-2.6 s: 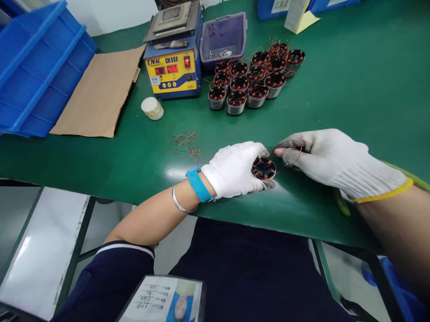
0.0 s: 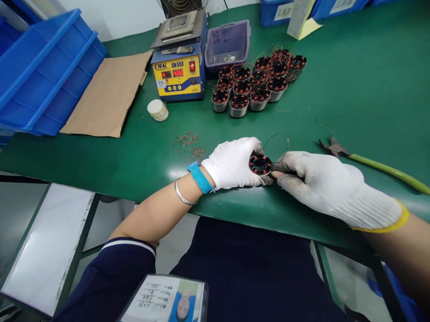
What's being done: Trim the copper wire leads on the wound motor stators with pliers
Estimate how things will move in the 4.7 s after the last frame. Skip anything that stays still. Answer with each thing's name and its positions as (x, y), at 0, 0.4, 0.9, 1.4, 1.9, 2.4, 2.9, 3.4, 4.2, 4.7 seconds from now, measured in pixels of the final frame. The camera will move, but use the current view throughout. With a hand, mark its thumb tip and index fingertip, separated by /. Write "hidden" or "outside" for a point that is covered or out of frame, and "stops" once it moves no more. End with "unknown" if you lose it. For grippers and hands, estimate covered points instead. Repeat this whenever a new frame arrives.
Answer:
copper-wound motor stator: (260, 165) (271, 162) (281, 174) (277, 164) (274, 175) (273, 174) (267, 169) (265, 168) (264, 168) (268, 170)
left hand: (270, 179)/(258, 157) (293, 168)/(275, 165) (289, 224)/(272, 204) (291, 168)/(283, 160) (284, 129)/(258, 144) (285, 160)/(270, 150) (267, 180)/(267, 162) (279, 180)/(266, 154) (273, 178)/(266, 157) (274, 184)/(279, 135)
right hand: (276, 171)/(273, 172) (291, 163)/(290, 168) (288, 174)/(297, 177) (285, 163)/(295, 172) (285, 166)/(293, 175) (285, 170)/(288, 176) (279, 171)/(285, 172) (278, 167)/(274, 165) (282, 170)/(275, 165) (283, 158)/(283, 163)

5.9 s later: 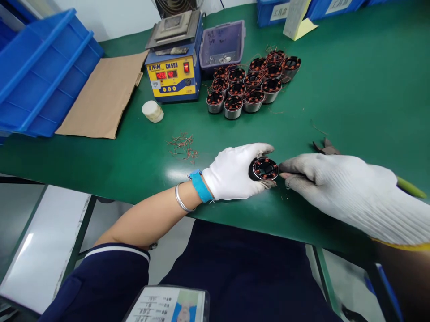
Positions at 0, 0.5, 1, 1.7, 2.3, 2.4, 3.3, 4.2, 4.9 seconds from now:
copper-wound motor stator: (264, 170) (271, 169) (283, 183) (279, 186) (275, 156) (265, 160) (258, 178) (251, 169) (251, 169)
left hand: (270, 180)/(272, 150) (272, 174)/(270, 192) (287, 250)/(259, 209) (299, 224)/(277, 208) (279, 137)/(267, 143) (277, 145)/(264, 141) (275, 198)/(259, 167) (266, 179)/(244, 159) (264, 176)/(253, 163)
right hand: (281, 173)/(279, 172) (286, 164)/(283, 166) (283, 168)/(297, 179) (281, 172)/(293, 184) (280, 167)/(276, 172) (277, 169)/(272, 175) (274, 171)/(267, 165) (272, 170)/(272, 166) (278, 153)/(275, 159)

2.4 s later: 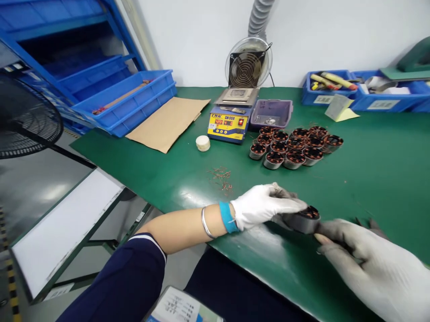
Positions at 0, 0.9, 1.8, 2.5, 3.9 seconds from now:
copper-wound motor stator: (304, 219) (292, 234) (284, 222) (285, 222) (304, 221)
left hand: (323, 211)/(306, 201) (311, 263)/(294, 223) (301, 238)/(277, 209) (299, 235)/(288, 217) (282, 172)/(277, 167)
right hand: (316, 232)/(308, 236) (311, 233)/(302, 224) (310, 232)/(309, 228) (318, 217)/(312, 221) (298, 222)/(294, 208)

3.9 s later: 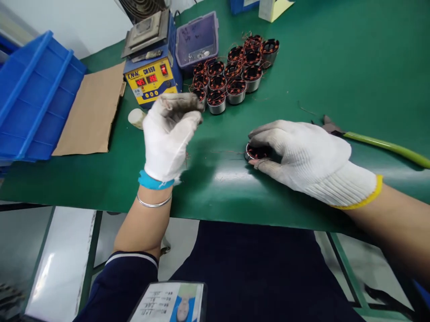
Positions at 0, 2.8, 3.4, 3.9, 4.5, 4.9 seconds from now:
copper-wound motor stator: (258, 153) (238, 148) hidden hidden (225, 159) (228, 151)
green-handled cutting pliers: (353, 140) hidden (283, 171) (276, 166) (294, 167) (292, 174)
left hand: (206, 111)/(201, 108) (252, 145)/(242, 141) (248, 145)/(242, 139) (246, 145)/(241, 140) (219, 159)/(236, 139) (237, 154)/(234, 152)

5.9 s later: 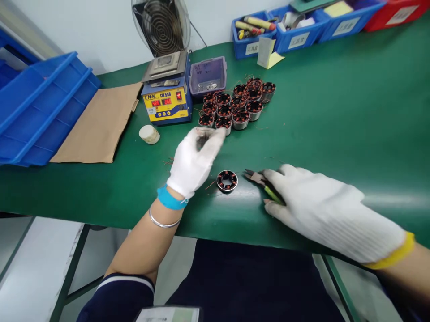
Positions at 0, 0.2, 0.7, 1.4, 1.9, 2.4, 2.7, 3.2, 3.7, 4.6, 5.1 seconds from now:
copper-wound motor stator: (226, 182) (225, 183) (396, 124) hidden hidden hidden hidden hidden hidden hidden hidden
green-handled cutting pliers: (272, 190) (278, 192) (278, 192) (278, 192) (285, 190) (332, 172) stops
copper-wound motor stator: (240, 120) (240, 120) (240, 120) (255, 133) (247, 187) (247, 195) (247, 194) (249, 195) (248, 187) stops
left hand: (226, 132)/(222, 139) (225, 130)/(220, 137) (236, 134)/(226, 135) (234, 161)/(219, 132) (250, 193)/(250, 175) unknown
right hand: (260, 196)/(261, 180) (228, 195)/(226, 171) (350, 131)/(380, 122) (244, 144)/(249, 140) (279, 191)/(278, 171) (242, 204)/(243, 183) (247, 204)/(244, 183) (240, 204)/(239, 182) (244, 199)/(244, 176) (250, 183)/(254, 187) (255, 180)/(264, 187)

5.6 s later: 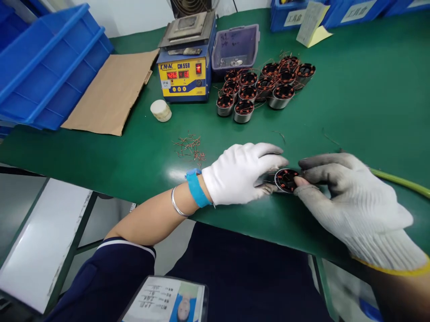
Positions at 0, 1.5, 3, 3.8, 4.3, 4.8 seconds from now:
copper-wound motor stator: (286, 181) (262, 176) (270, 177) (263, 174) (255, 180) (257, 178)
left hand: (271, 183)/(278, 165) (272, 185)/(272, 160) (271, 180)/(270, 173) (272, 173)/(269, 178) (261, 203)/(261, 163) (255, 192)/(262, 166)
right hand: (295, 175)/(301, 185) (285, 181)/(287, 187) (283, 171)/(291, 176) (274, 199)/(280, 207) (286, 189)/(268, 176) (272, 180)/(260, 170)

